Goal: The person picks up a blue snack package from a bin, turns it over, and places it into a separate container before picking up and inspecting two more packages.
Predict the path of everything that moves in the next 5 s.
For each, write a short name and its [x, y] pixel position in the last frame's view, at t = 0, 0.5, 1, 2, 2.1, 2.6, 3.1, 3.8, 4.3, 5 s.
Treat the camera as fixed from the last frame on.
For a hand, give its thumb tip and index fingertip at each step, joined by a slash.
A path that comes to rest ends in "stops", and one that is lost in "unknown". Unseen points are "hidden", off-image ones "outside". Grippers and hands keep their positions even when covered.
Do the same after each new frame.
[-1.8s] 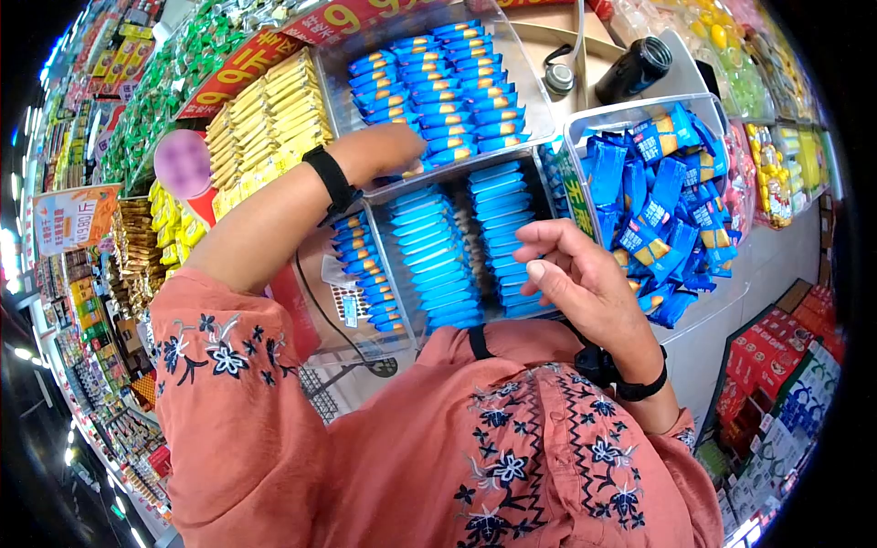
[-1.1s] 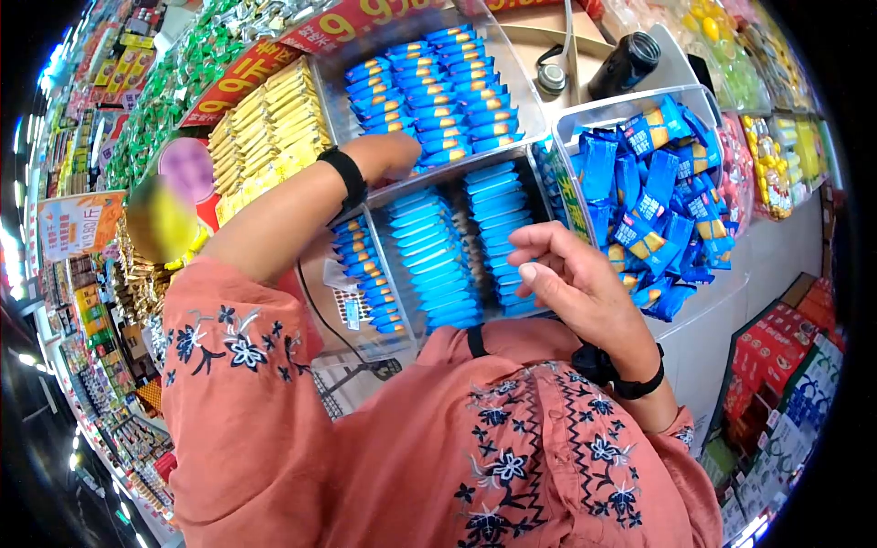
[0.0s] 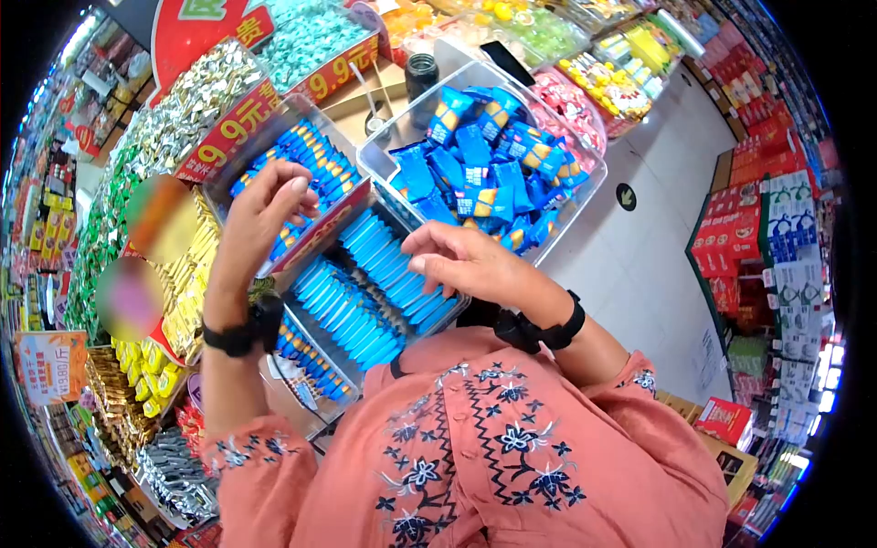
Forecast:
blue cracker packet: [534, 149] [534, 149] [530, 151] [416, 226] [411, 225] [401, 235] [399, 265] [406, 263] [390, 253] [283, 112]
left hand: [299, 179]/[308, 181] [356, 263]/[368, 260] [389, 265]/[399, 265] [376, 237]/[385, 223] [369, 236]/[379, 223] [356, 235]/[363, 220] [388, 285]/[394, 274] [389, 290]/[392, 282] [372, 280]/[374, 274] [281, 120]/[271, 113]
right hand: [417, 264]/[410, 254] [555, 150]/[555, 132] [542, 159]/[547, 160] [457, 218]/[444, 219] [447, 221]/[436, 222] [427, 237]/[417, 232] [415, 255]/[410, 248] [417, 253]/[412, 242] [414, 249]/[400, 242] [447, 219]/[434, 214]

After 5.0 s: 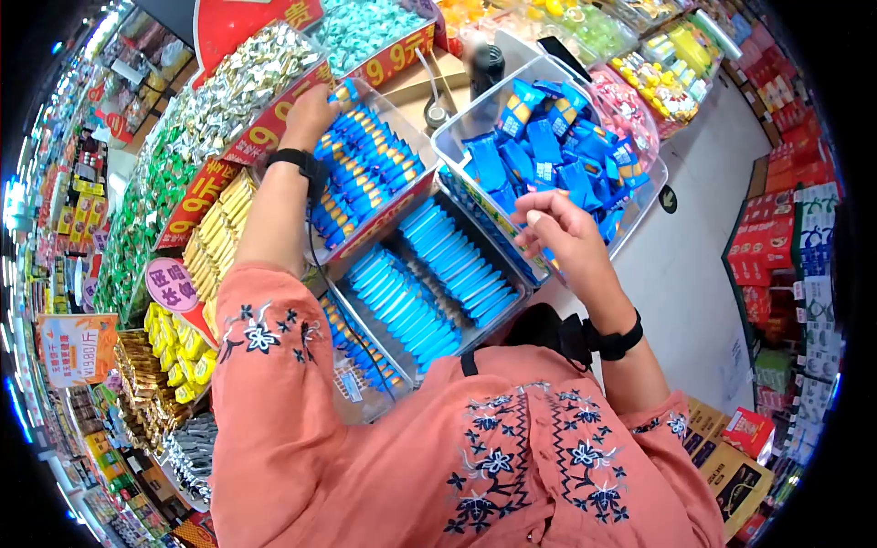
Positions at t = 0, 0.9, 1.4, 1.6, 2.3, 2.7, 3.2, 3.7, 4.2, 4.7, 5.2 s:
blue cracker packet: [518, 110] [518, 110] [518, 110] [518, 110] [515, 107] [513, 148] [482, 208] [465, 215] stops
left hand: [342, 103]/[329, 96] [338, 100]/[337, 96] [352, 73]/[343, 70] [372, 40]/[368, 39] [430, 244]/[432, 232] [479, 235]/[442, 181] [457, 249]/[458, 214] [424, 242]/[456, 229] [457, 258]/[430, 210] unknown
right hand: [534, 213]/[518, 207] [523, 186]/[508, 183] [554, 160]/[540, 155] [564, 100]/[552, 96] [526, 97]/[532, 99] [551, 133]/[544, 144] [539, 202]/[508, 198] [504, 211]/[479, 201] [508, 216]/[484, 206] [498, 221]/[477, 209] [496, 215]/[485, 212]

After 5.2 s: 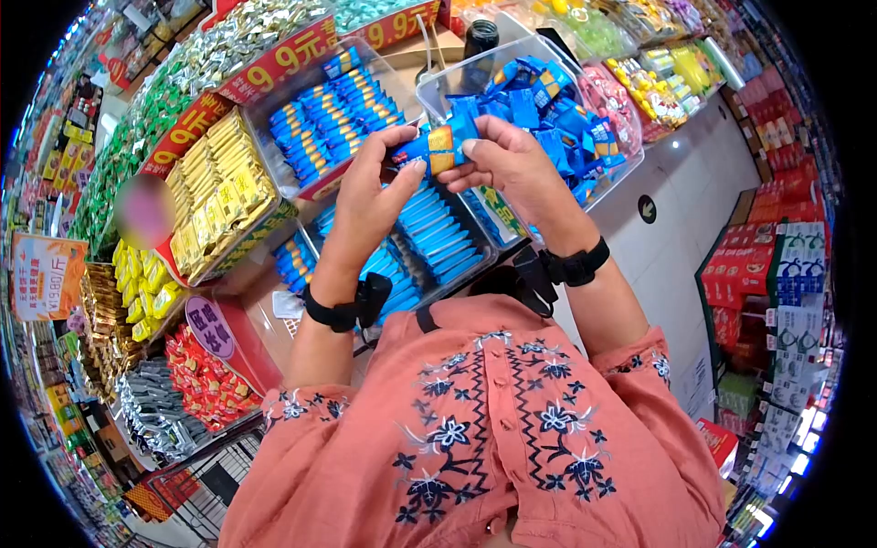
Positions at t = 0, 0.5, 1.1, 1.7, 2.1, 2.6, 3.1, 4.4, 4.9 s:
blue cracker packet: [434, 149] [441, 127] [335, 71] [342, 65] stops
blue cracker packet: hidden hidden hidden hidden hidden hidden [516, 69] [469, 132] [462, 147]
left hand: [421, 167]/[413, 133] [437, 124]/[436, 120] [341, 72]/[333, 66] [344, 71]/[338, 61] [342, 68]/[340, 57] [375, 3]/[370, 6] [429, 125]/[427, 122] [433, 134]/[440, 130] [421, 132]/[426, 141]
right hand: [466, 142]/[456, 141] [471, 112]/[453, 116] [514, 92]/[496, 96] [495, 92]/[480, 97] [506, 94]/[490, 101] [566, 69]/[561, 61] [535, 70]/[534, 61] [507, 119]/[492, 122] [497, 125]/[496, 131]

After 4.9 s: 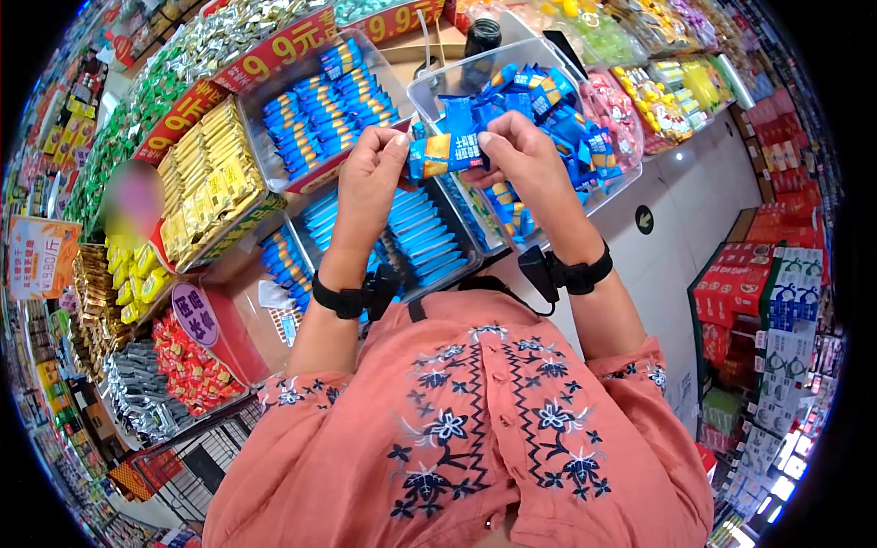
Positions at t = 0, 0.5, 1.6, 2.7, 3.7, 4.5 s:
blue cracker packet: [445, 153] [429, 142] [350, 53] [350, 56] [351, 53] [343, 53]
left hand: [403, 136]/[409, 145] [367, 120]/[391, 125] [348, 61]/[346, 49] [348, 71]/[344, 51] [349, 65]/[347, 50] [334, 62]/[331, 46]
right hand: [484, 133]/[483, 138] [476, 131]/[471, 137] [498, 96]/[483, 93] [477, 102]/[465, 102] unknown

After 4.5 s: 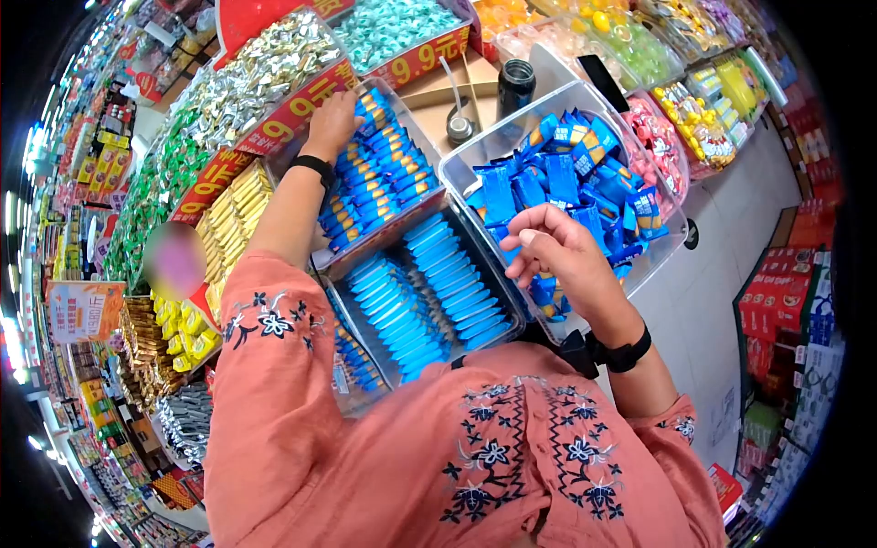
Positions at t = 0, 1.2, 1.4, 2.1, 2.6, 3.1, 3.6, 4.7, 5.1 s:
blue cracker packet: [591, 148] [591, 148] [591, 148] [591, 148] [591, 148] [616, 149] [549, 217] [510, 225] [369, 107]
left hand: [360, 120]/[353, 102] [365, 129]/[342, 113] [367, 126]/[348, 110] [361, 124]/[340, 100] [287, 90]/[276, 79] [419, 222]/[412, 202] [488, 228]/[501, 214] [488, 227]/[489, 209] [365, 117]/[359, 112]
right hand: [526, 232]/[513, 229] [518, 221]/[505, 225] [523, 225]/[510, 229] [572, 224]/[560, 219] [605, 137]/[607, 119] [615, 141]/[620, 142] [600, 207]/[599, 209] [556, 213]/[552, 213] [506, 159]/[490, 143]

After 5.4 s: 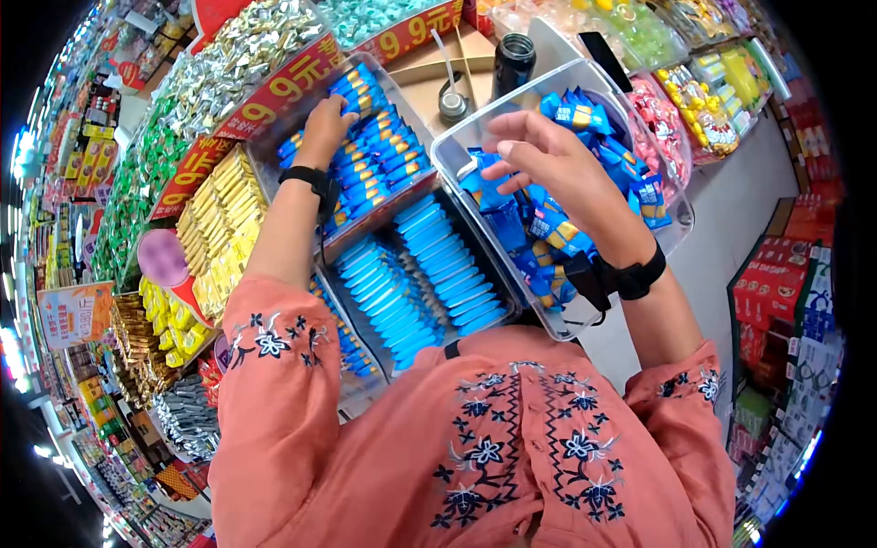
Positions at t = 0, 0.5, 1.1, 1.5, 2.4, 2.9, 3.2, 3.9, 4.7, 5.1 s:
blue cracker packet: [580, 115] [580, 115] [580, 115] [580, 115] [575, 118] [593, 122] [541, 210] [516, 253] [484, 253] [353, 94]
left hand: [354, 114]/[343, 104] [361, 109]/[349, 96] [354, 110]/[337, 97] [337, 51]/[342, 54] [468, 259]/[472, 251] [480, 249]/[487, 241] [461, 211]/[508, 220] [472, 249]/[475, 224] [474, 264]/[476, 241] [354, 111]/[341, 104]
right hand: [502, 142]/[490, 131] [505, 151]/[493, 144] [554, 170]/[540, 164] [610, 133]/[603, 115] [595, 136]/[595, 113] [614, 144]/[602, 130] [576, 231]/[558, 192] [570, 246]/[563, 213] [526, 229]/[519, 228] [560, 189]/[545, 180]

